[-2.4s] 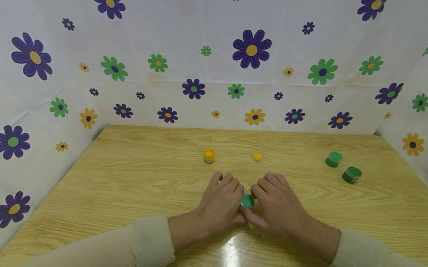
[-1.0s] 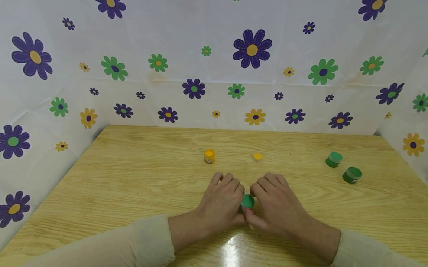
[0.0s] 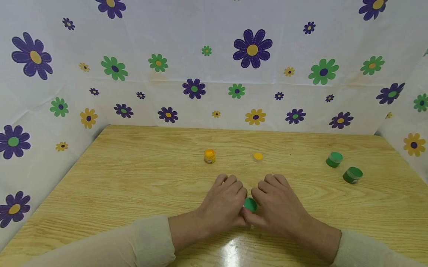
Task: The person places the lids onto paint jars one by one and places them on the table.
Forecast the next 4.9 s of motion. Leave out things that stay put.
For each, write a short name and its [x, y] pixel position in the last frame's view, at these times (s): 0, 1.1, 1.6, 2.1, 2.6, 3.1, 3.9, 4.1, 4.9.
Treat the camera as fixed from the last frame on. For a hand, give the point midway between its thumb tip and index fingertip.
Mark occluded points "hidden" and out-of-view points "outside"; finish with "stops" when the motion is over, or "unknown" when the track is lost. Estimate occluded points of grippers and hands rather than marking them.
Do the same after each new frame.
green paint jar with lid: [250, 205] [249, 205] [251, 206] [249, 203] [249, 204] [250, 205] [252, 209] [252, 208] [269, 197]
left hand: [235, 204] [235, 204] [234, 205] [237, 203] [236, 204] [235, 204] [238, 207] [240, 206] [225, 184]
right hand: [244, 202] [241, 201] [244, 203] [240, 199] [241, 199] [243, 201] [244, 204] [241, 203] [258, 193]

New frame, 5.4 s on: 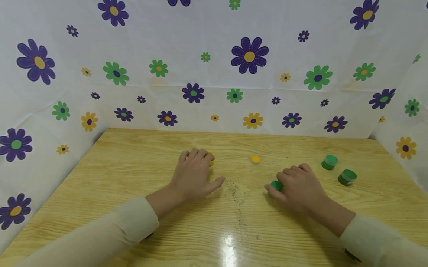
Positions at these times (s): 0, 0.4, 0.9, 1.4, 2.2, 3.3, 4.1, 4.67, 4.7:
green paint jar with lid: [276, 186] [281, 179] [287, 168] [290, 161] [296, 151] [304, 149] stops
yellow paint jar: [211, 159] [211, 159] [211, 159] [209, 158] [210, 159] [245, 197] stops
left hand: [211, 168] [203, 157] [199, 154] [200, 158] [204, 162] [235, 197] stops
right hand: [267, 186] [271, 179] [276, 169] [280, 161] [284, 150] [292, 146] [287, 150] [263, 158] [262, 158]

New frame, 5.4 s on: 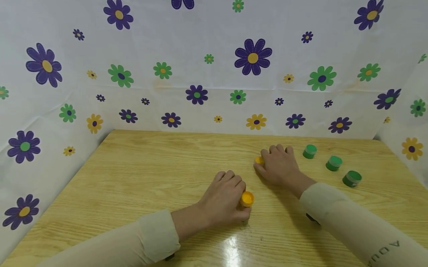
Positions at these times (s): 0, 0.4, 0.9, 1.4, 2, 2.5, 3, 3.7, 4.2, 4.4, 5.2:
yellow jar lid: [259, 160] [261, 167] [266, 183] [264, 195] [258, 197] [252, 199] stops
right hand: [251, 159] [254, 166] [257, 183] [253, 193] [250, 193] [244, 195] [244, 195] stops

